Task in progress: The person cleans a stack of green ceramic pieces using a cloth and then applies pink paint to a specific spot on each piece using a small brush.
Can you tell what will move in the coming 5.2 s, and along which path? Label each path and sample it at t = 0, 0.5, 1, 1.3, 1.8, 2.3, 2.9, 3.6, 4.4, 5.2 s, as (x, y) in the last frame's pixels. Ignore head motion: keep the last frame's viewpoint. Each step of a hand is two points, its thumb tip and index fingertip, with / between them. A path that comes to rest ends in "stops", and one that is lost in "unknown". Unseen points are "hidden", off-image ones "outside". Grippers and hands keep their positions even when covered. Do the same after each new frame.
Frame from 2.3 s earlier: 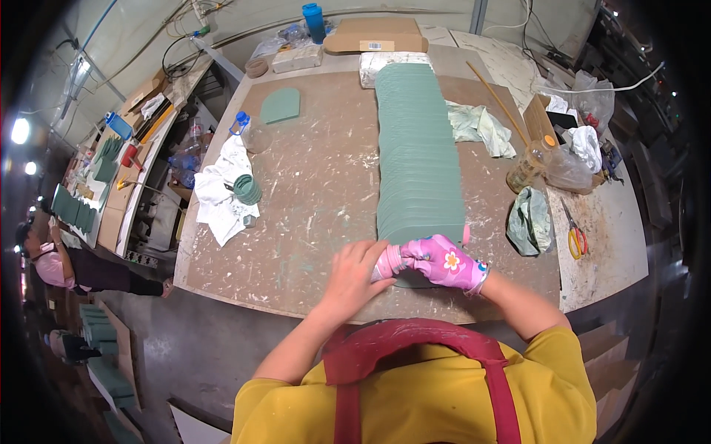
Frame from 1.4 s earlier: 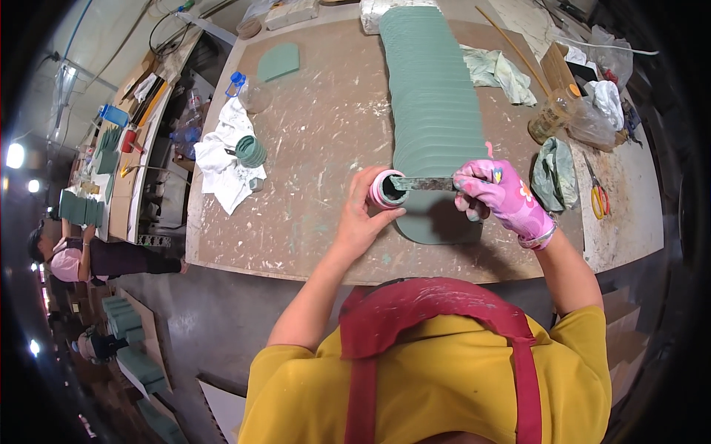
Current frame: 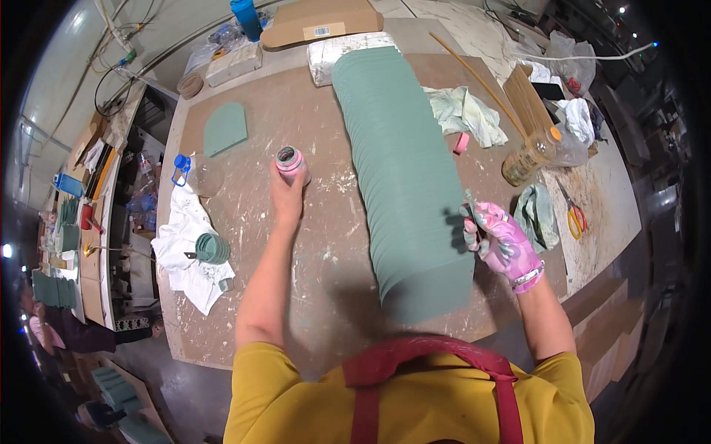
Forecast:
thin metal scraper blade: (470, 208) (424, 110) (407, 114) (402, 116) (388, 115) (385, 122) (391, 114) (401, 111) (418, 148) (416, 146)
right hand: (484, 210)/(472, 208) (431, 106)/(439, 116) (416, 108)/(422, 113) (410, 108)/(417, 113) (399, 106)/(407, 112) (394, 112)/(403, 115) (402, 107)/(407, 112) (416, 108)/(425, 116) (427, 140)/(437, 142) (424, 141)/(430, 143)

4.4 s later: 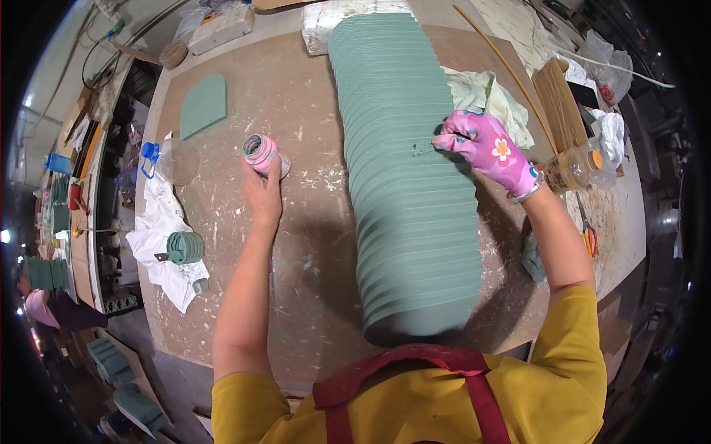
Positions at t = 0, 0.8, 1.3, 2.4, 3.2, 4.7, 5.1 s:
thin metal scraper blade: (427, 147) (425, 144) (492, 139) (455, 140) (466, 147) (425, 110) (393, 104)
right hand: (440, 139)/(451, 141) (436, 140)/(443, 141) (500, 152)/(498, 146) (469, 138)/(474, 134) (481, 146)/(485, 141) (435, 106)/(445, 106) (403, 95)/(407, 90)

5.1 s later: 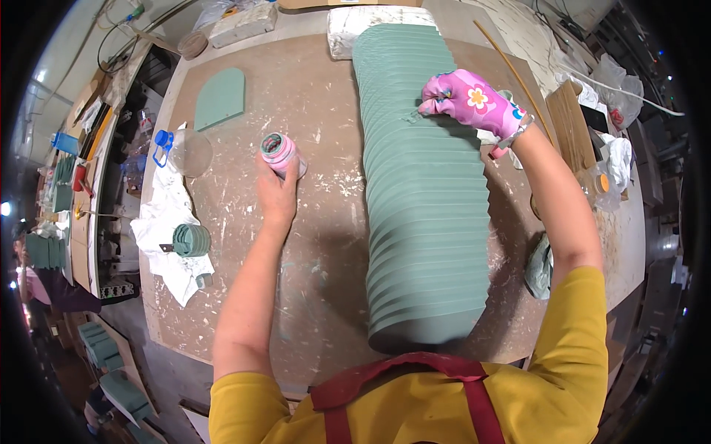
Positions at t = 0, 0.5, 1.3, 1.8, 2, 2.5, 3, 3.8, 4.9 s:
small pink jar of green paste: (280, 154) (277, 151) (262, 130) stops
thin metal scraper blade: (414, 115) (442, 77) (393, 45) (401, 37) (419, 47) (426, 59) (416, 67) (424, 70) (391, 49)
left hand: (295, 159)/(269, 146) (287, 155)/(270, 140) (276, 133)/(257, 125) stops
right hand: (425, 107)/(428, 102) (452, 76)/(460, 82) (402, 39)/(407, 38) (407, 35)/(414, 36) (435, 43)/(441, 47) (435, 57)/(436, 54) (424, 57)/(425, 55) (432, 61)/(435, 59) (397, 42)/(402, 37)

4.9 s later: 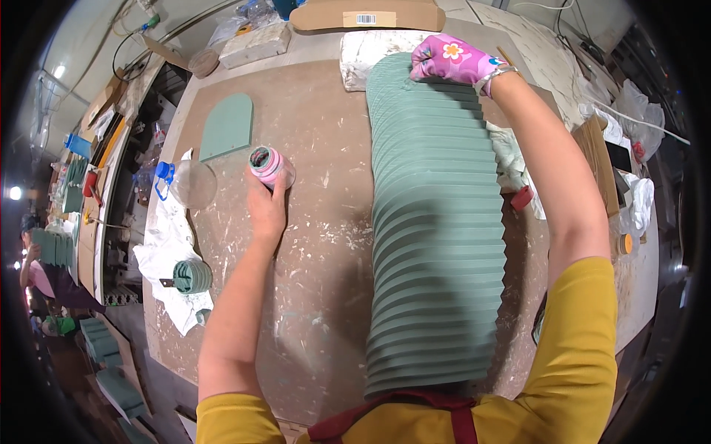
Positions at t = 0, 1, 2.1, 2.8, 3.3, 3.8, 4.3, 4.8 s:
thin metal scraper blade: (410, 83) (482, 63) (420, 46) (410, 57) (419, 58) (410, 58) (413, 58) (425, 50)
right hand: (417, 76)/(422, 70) (488, 60)/(496, 70) (434, 53)/(427, 54) (420, 55)/(425, 60) (426, 56)/(428, 58) (423, 65)/(419, 60) (425, 62)/(419, 53) (435, 51)/(428, 44)

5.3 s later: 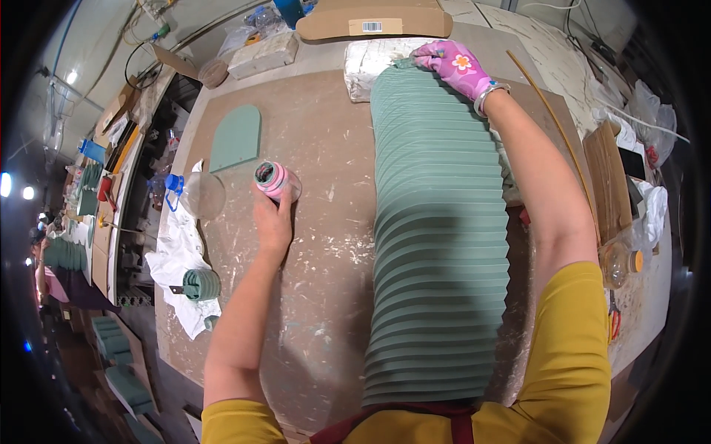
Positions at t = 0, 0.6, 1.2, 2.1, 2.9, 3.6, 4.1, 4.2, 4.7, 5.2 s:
thin metal scraper blade: (407, 63) (427, 64) (410, 59) (422, 53) (484, 70) (479, 68) (484, 69) (484, 65) (471, 73) (475, 72)
right hand: (424, 60)/(421, 54) (438, 60)/(435, 57) (424, 56)/(422, 54) (435, 56)/(437, 56) (494, 73)/(495, 75) (486, 67)/(490, 67) (490, 78)/(488, 73) (491, 79)/(488, 77) (482, 78)/(480, 82) (485, 76)/(480, 80)

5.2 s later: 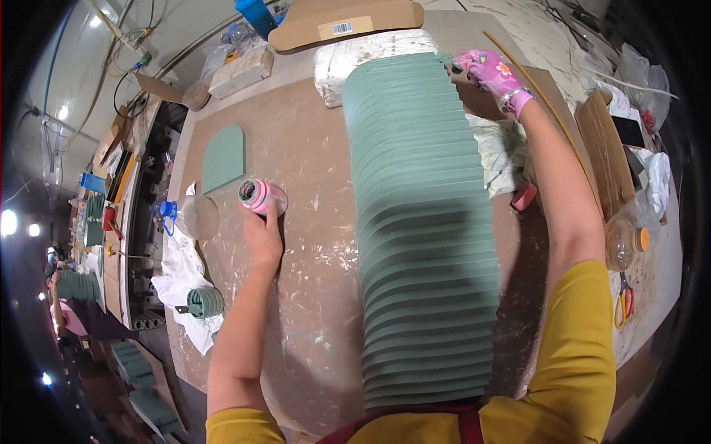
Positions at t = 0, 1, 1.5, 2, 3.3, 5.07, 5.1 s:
thin metal scraper blade: (447, 59) (446, 52) (439, 57) (450, 62) (476, 75) stops
right hand: (457, 62)/(453, 66) (459, 54)/(456, 49) (455, 55)/(454, 52) (462, 60)/(461, 56) (483, 78)/(486, 76) (471, 79)/(477, 86) (477, 79)/(482, 87)

